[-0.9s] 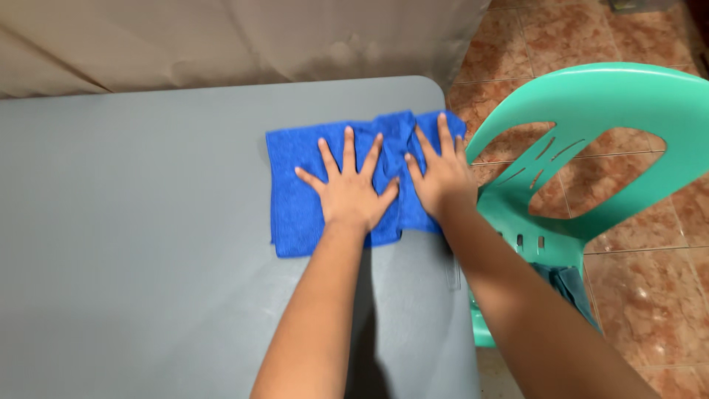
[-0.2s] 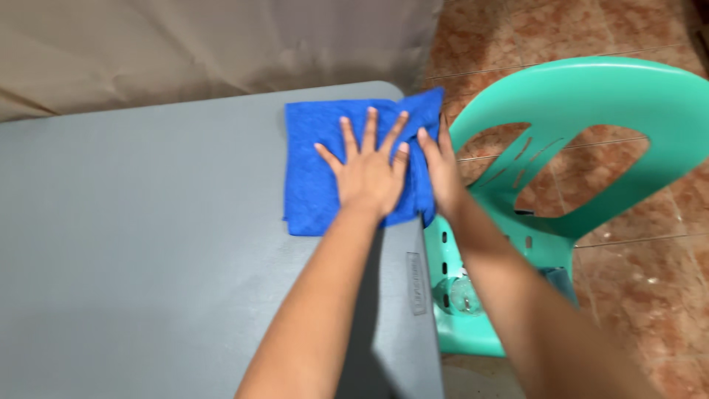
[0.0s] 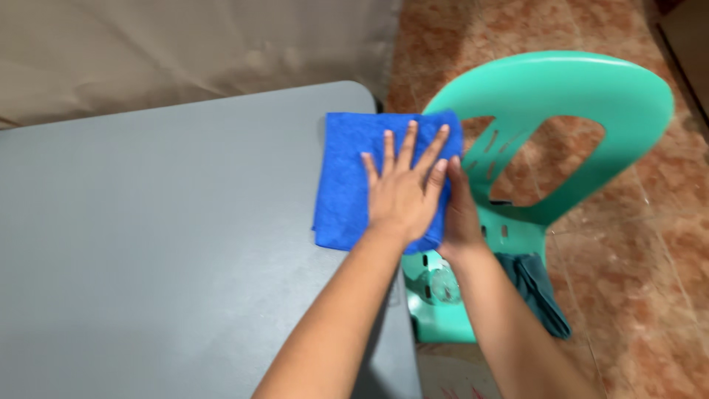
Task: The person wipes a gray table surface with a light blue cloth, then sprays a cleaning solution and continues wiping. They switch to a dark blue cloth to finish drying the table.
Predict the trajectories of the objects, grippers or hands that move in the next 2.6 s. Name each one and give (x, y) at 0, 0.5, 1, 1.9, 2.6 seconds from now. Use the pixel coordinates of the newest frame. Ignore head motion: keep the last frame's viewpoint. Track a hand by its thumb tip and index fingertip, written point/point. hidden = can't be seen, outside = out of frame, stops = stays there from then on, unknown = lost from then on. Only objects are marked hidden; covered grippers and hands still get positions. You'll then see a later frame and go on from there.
dark blue cloth: (385, 181) (510, 232) (470, 222) hidden hidden
left hand: (446, 165)/(442, 129) (503, 239)/(489, 212) (469, 278)/(482, 255) outside outside
right hand: (451, 169)/(425, 154) (533, 220)/(512, 213) (515, 242)/(513, 226) outside outside/(103, 388)

